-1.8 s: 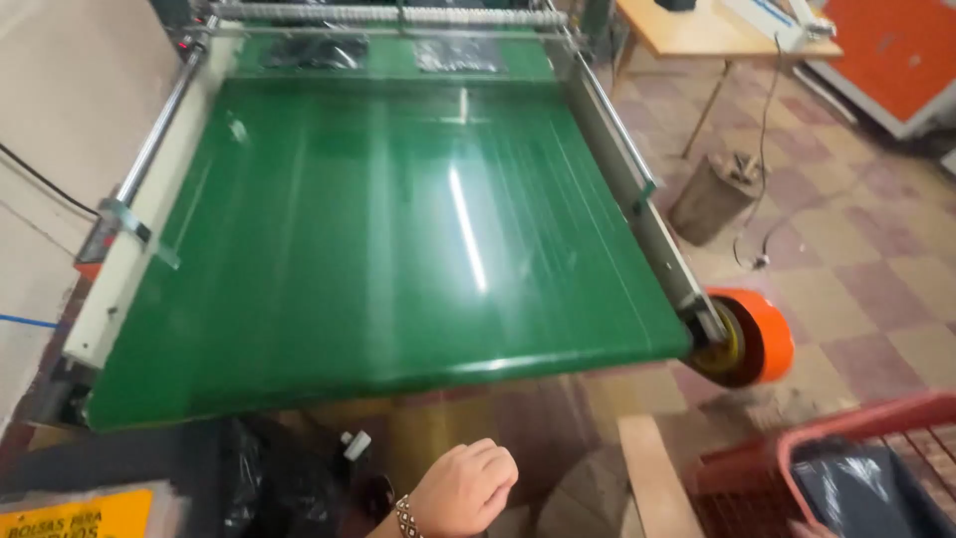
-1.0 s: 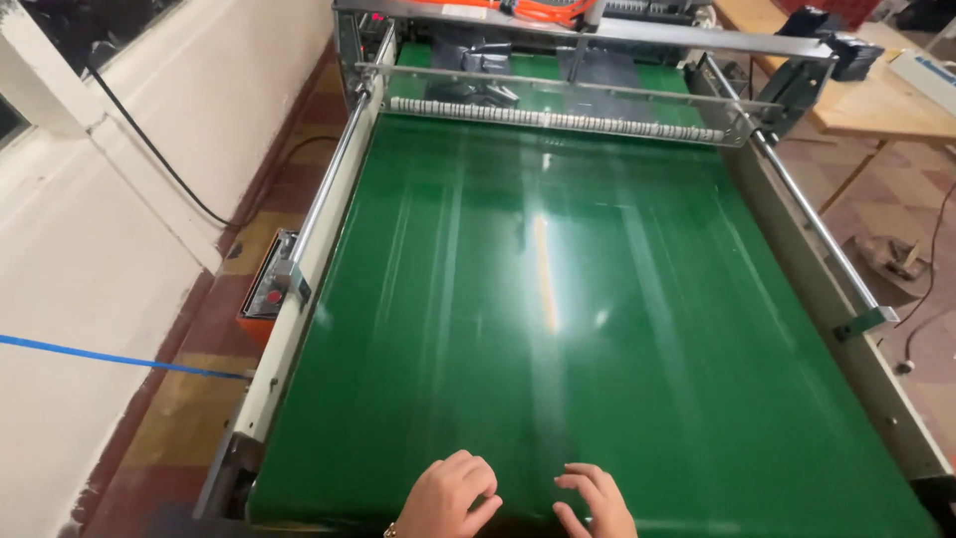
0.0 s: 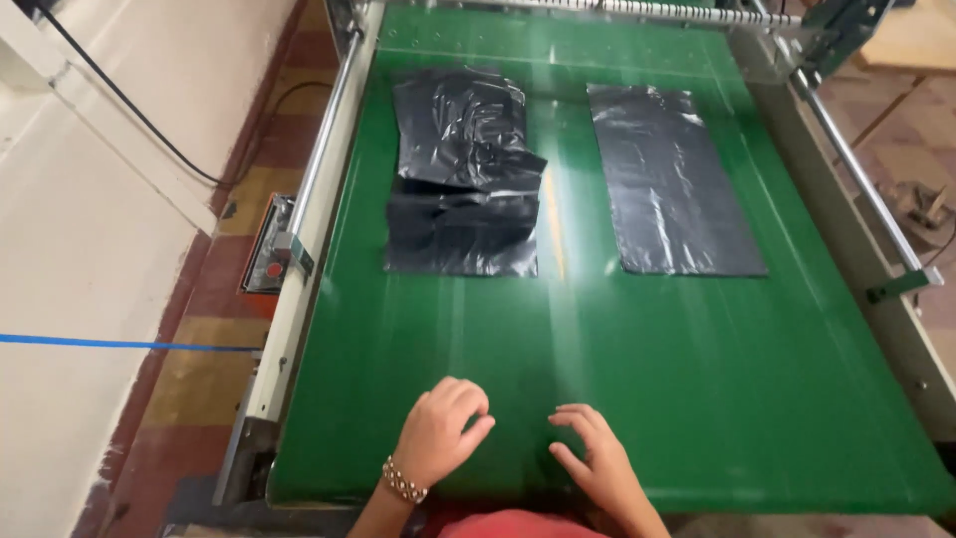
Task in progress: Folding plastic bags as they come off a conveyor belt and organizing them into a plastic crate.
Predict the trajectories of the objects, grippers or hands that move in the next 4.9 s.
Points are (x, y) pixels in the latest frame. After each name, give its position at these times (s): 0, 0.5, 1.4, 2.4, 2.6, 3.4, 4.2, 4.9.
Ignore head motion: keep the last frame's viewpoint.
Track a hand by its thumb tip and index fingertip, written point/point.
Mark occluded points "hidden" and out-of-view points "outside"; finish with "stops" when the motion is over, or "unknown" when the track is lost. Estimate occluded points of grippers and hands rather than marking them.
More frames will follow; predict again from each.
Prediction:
black plastic bag stack: (465, 172) (462, 283) (459, 284) (460, 281) (462, 286) (462, 294) (461, 299) (491, 341)
left hand: (488, 419)/(477, 418) (480, 400)/(487, 355) (507, 284)/(520, 262) (482, 426)/(452, 412) (465, 312)/(439, 300) (503, 303)/(478, 263) (507, 381)/(505, 336) (396, 462)/(418, 438)
right hand: (554, 446)/(550, 424) (554, 428)/(564, 395) (557, 385)/(559, 386) (532, 347)/(527, 303) (525, 352)/(518, 327) (546, 391)/(569, 363) (520, 359)/(535, 354) (569, 429)/(558, 422)

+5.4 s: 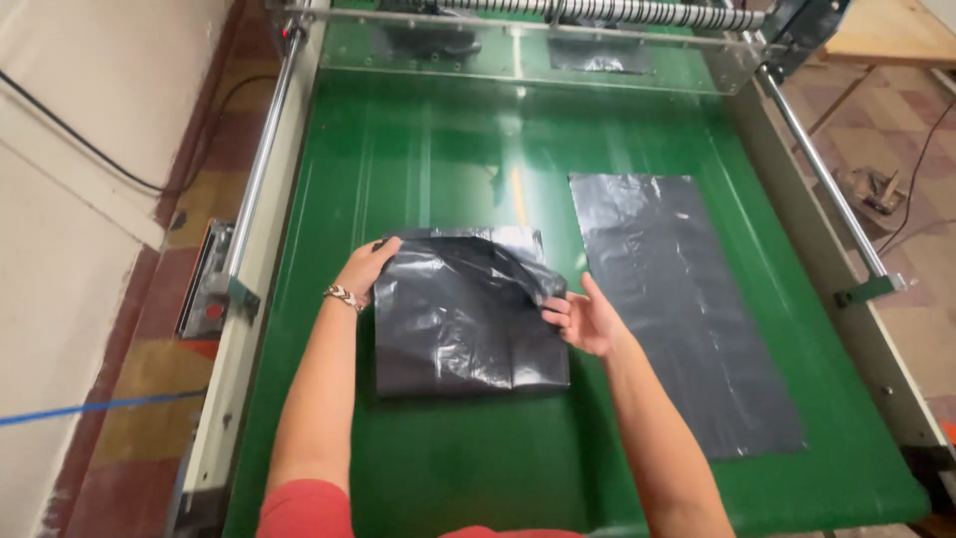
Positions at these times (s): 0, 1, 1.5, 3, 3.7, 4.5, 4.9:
black plastic bag stack: (471, 314) (478, 306) (466, 342) (498, 366) (467, 373) stops
black plastic bag stack: (680, 311) (680, 311) (680, 311) (680, 311) (666, 310) (687, 365) (639, 368)
left hand: (402, 241)/(403, 244) (428, 278)/(448, 288) (380, 305)/(386, 304) (462, 359)/(445, 367) (683, 484)/(684, 426) (629, 461)/(621, 444) (597, 290)/(576, 279)
right hand: (586, 273)/(552, 295) (514, 254)/(520, 241) (544, 372)/(533, 362) (517, 377)/(511, 374) (760, 415)/(776, 426) (861, 513)/(823, 461) (718, 320)/(732, 324)

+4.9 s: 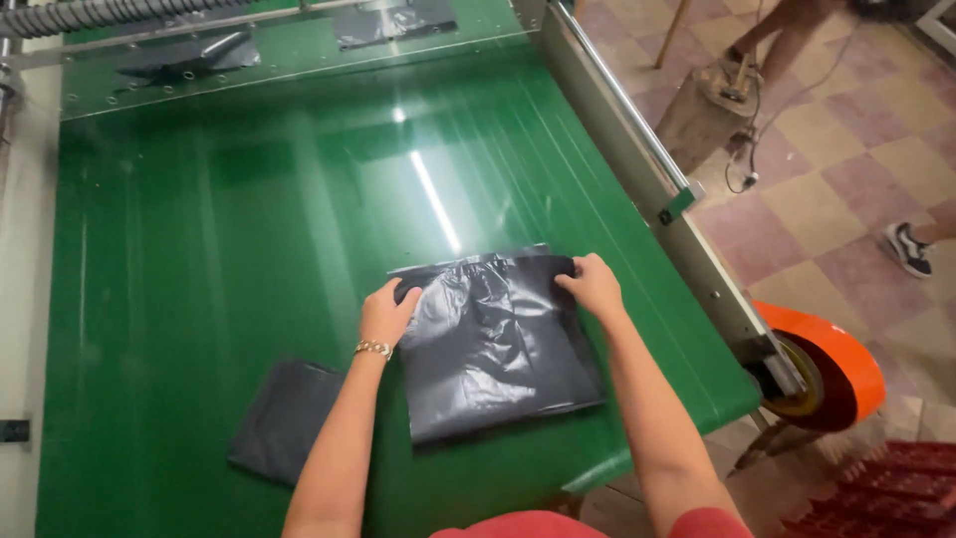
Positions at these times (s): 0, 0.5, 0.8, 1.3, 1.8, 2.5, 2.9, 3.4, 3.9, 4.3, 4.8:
black plastic bag stack: (497, 347) (493, 336) (494, 336) (492, 371) (496, 369) (543, 377) (564, 375) (333, 399) (327, 399) (323, 439) (449, 530)
left hand: (417, 289)/(401, 281) (412, 276)/(396, 277) (403, 306)/(434, 317) (405, 361)/(395, 355) (462, 429)/(456, 428) (516, 365)/(489, 376) (526, 352)/(523, 346) (281, 402)/(254, 399) (297, 387)/(267, 380) (291, 424)/(286, 410) (450, 524)/(443, 497)
right hand: (553, 279)/(569, 278) (524, 269)/(538, 246) (525, 271)/(525, 247) (578, 389)/(572, 385) (570, 395)/(566, 377) (559, 401)/(552, 395) (559, 398)/(558, 391) (344, 423)/(357, 400) (321, 426)/(353, 387) (307, 447)/(336, 373) outside/(496, 532)

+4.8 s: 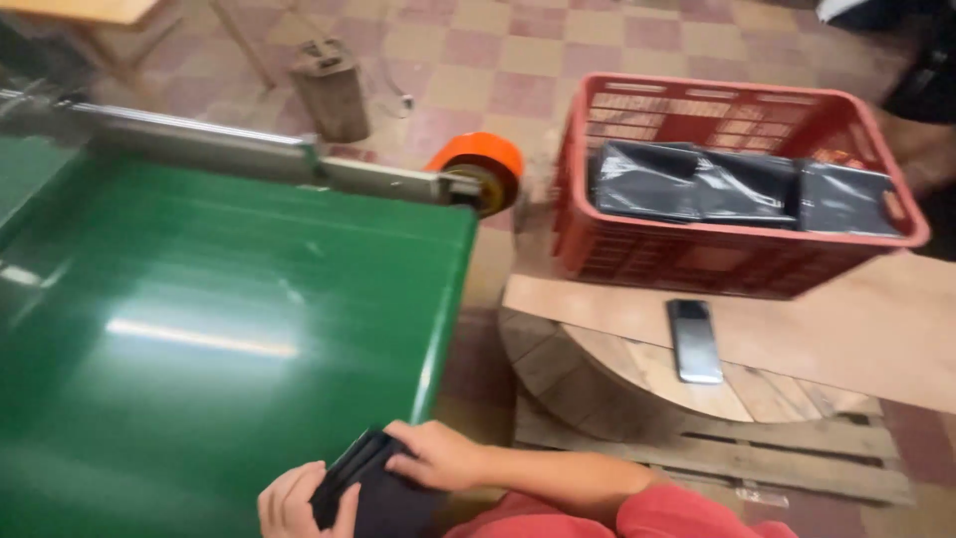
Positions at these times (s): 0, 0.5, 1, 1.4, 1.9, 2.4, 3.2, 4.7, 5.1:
black plastic bag stack: (373, 486) (760, 193) (749, 178) (720, 178) (720, 178) hidden hidden hidden hidden
left hand: (344, 477)/(318, 469) (485, 404)/(476, 389) (554, 377)/(544, 361) (549, 381)/(542, 368) (514, 424)/(501, 416) outside outside outside outside
right hand: (389, 458)/(389, 445) (798, 185)/(793, 174) (792, 158)/(784, 151) (757, 171)/(784, 127) (700, 184)/(704, 158) (376, 509)/(356, 500) outside outside outside

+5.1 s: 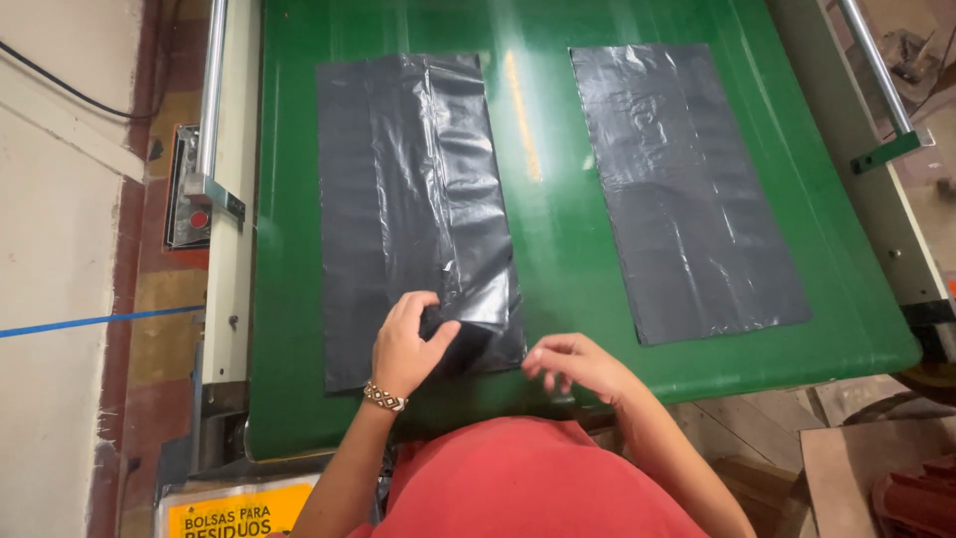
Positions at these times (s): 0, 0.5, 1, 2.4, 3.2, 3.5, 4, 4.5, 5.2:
black plastic bag stack: (418, 221) (420, 232) (409, 236) (416, 233) (422, 206) (424, 201) (427, 246) (424, 253) (445, 290)
left hand: (457, 326)/(440, 306) (505, 349)/(484, 299) (497, 394)/(473, 323) (360, 241)/(354, 239) (358, 166)/(329, 155) (356, 177)/(392, 190) (333, 234)/(329, 233) (427, 263)/(403, 223) (428, 292)/(428, 309)
right hand: (534, 352)/(524, 361) (525, 282)/(524, 291) (491, 283)/(514, 282) (567, 212)/(550, 252) (465, 156)/(474, 119) (464, 146)/(465, 134) (500, 262)/(492, 252) (420, 262)/(430, 208) (464, 326)/(462, 332)

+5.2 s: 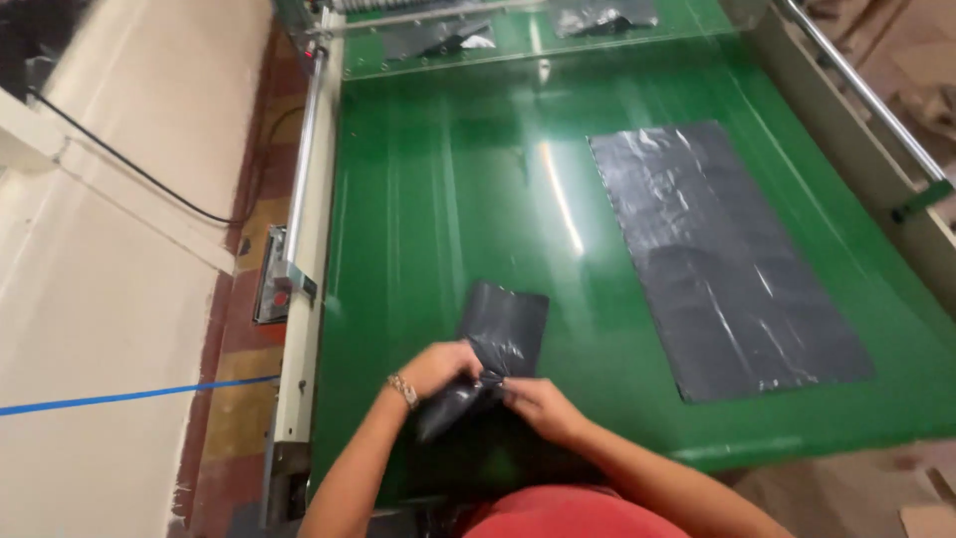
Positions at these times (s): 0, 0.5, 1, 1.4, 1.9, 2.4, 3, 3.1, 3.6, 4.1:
black plastic bag stack: (717, 257) (717, 257) (699, 263) (700, 258) (693, 323) (656, 332) (657, 334) (661, 333) (674, 360) (688, 364)
left hand: (471, 358)/(471, 374) (459, 331)/(448, 330) (742, 437)/(729, 377) (722, 394)/(721, 370) (663, 346)/(652, 338) (596, 262)/(585, 257) (651, 284)/(647, 284) (619, 282)/(638, 291) (607, 363)/(578, 342) (685, 431)/(678, 426)
right hand: (505, 391)/(503, 397) (611, 350)/(603, 338) (827, 363)/(856, 374) (866, 325)/(882, 297) (879, 366)/(821, 339) (712, 245)/(720, 229) (694, 251)/(690, 227) (713, 256)/(709, 240) (782, 373)/(774, 364) (704, 429)/(690, 395)

